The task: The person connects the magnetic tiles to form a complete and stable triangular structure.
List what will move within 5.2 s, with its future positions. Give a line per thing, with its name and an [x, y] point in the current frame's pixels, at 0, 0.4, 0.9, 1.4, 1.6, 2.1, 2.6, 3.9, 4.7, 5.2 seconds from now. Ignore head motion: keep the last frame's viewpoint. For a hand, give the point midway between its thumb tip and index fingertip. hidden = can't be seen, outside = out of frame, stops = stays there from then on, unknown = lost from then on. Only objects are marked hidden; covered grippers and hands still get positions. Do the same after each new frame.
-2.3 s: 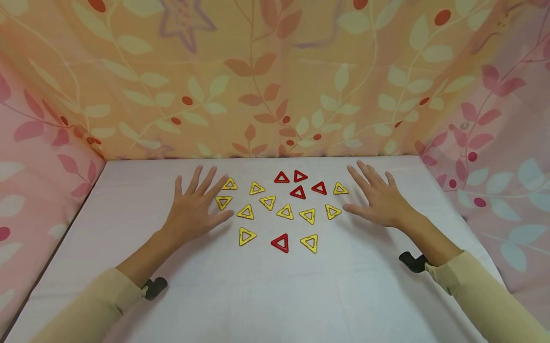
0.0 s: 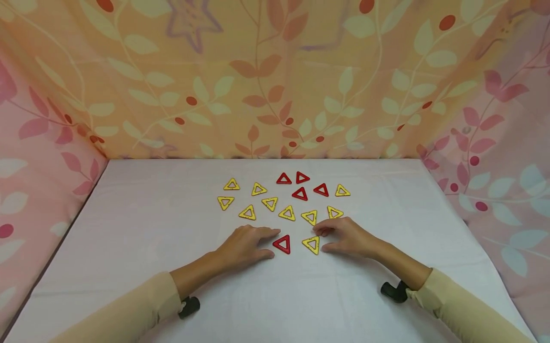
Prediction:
yellow triangular magnetic tile: [313, 245] [312, 245] [309, 243] [305, 244] [304, 244] [302, 244] [298, 245] [297, 245] stops
right hand: [316, 242] [314, 243] [310, 242] [305, 244] [303, 245] [301, 246] [298, 248] [297, 246] [289, 246] [288, 246]

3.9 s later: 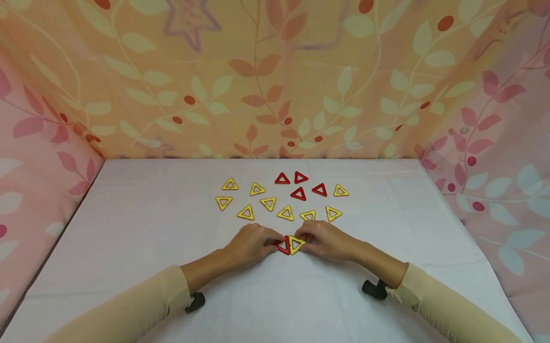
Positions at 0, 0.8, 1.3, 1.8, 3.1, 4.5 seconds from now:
yellow triangular magnetic tile: hidden hidden hidden hidden [246, 237] [261, 233]
left hand: [281, 246] [281, 247] [281, 247] [268, 237] [239, 232] [258, 232]

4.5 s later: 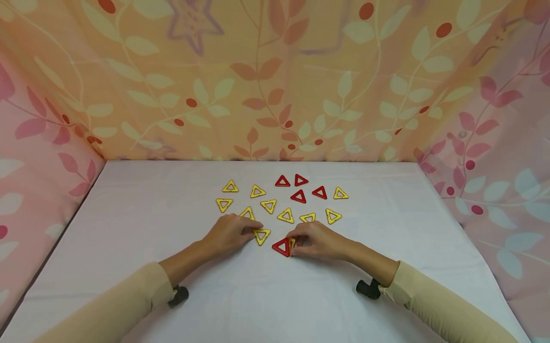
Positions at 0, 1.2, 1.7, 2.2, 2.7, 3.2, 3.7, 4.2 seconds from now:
yellow triangular magnetic tile: [261, 235] [273, 236] stops
left hand: [258, 233] [270, 233] [273, 233] [274, 234] [275, 237] [276, 232] stops

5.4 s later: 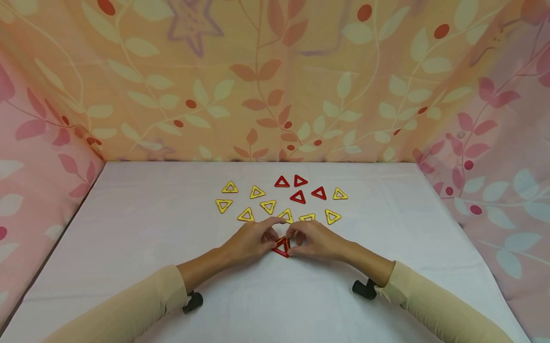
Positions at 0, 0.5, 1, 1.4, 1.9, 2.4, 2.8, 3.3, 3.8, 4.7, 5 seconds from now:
left hand: [281, 235] [281, 238] [279, 236] [279, 234] [285, 239] [286, 240] [287, 241] [287, 241] [270, 221] [248, 214] [252, 219]

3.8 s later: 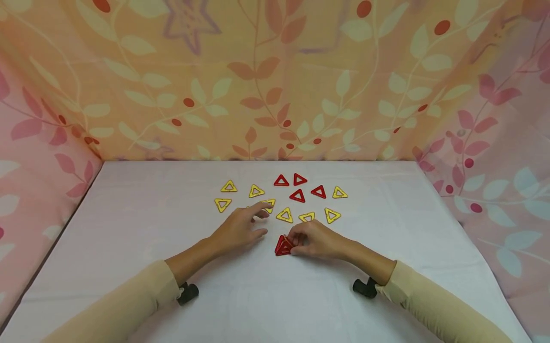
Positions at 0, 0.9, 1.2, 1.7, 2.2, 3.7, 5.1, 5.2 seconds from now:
yellow triangular magnetic tile: [246, 216] [247, 218] [249, 224] [258, 232] [263, 237] [271, 242] [276, 243] [277, 243]
left hand: [269, 221] [247, 213] [251, 218] [259, 226] [264, 230] [271, 235] [281, 233] [281, 234]

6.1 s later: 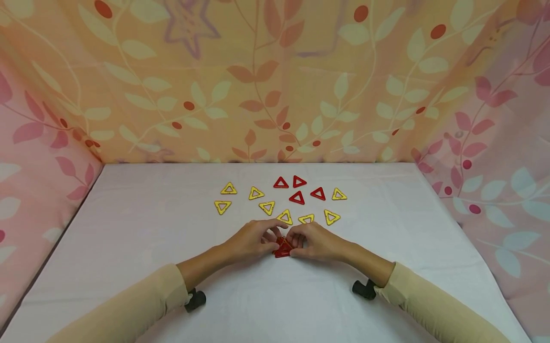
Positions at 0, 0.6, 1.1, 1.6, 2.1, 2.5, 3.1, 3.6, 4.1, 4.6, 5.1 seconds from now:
red triangular magnetic tile: [284, 250] [283, 251] [284, 255] [285, 266] [287, 271] stops
yellow triangular magnetic tile: [285, 249] [285, 250] [286, 254] [288, 265] [289, 270] stops
yellow triangular magnetic tile: [288, 244] [287, 244] [287, 249] [288, 258] [288, 263] stops
yellow triangular magnetic tile: [279, 245] [279, 246] [279, 251] [281, 262] [281, 267] stops
left hand: [282, 239] [282, 239] [280, 244] [282, 256] [284, 260] [282, 254] [274, 220] [281, 214] [286, 214] stops
right hand: [287, 252] [287, 252] [287, 255] [290, 265] [292, 270] [295, 266] [311, 223] [310, 221] [307, 223] [304, 222] [302, 222]

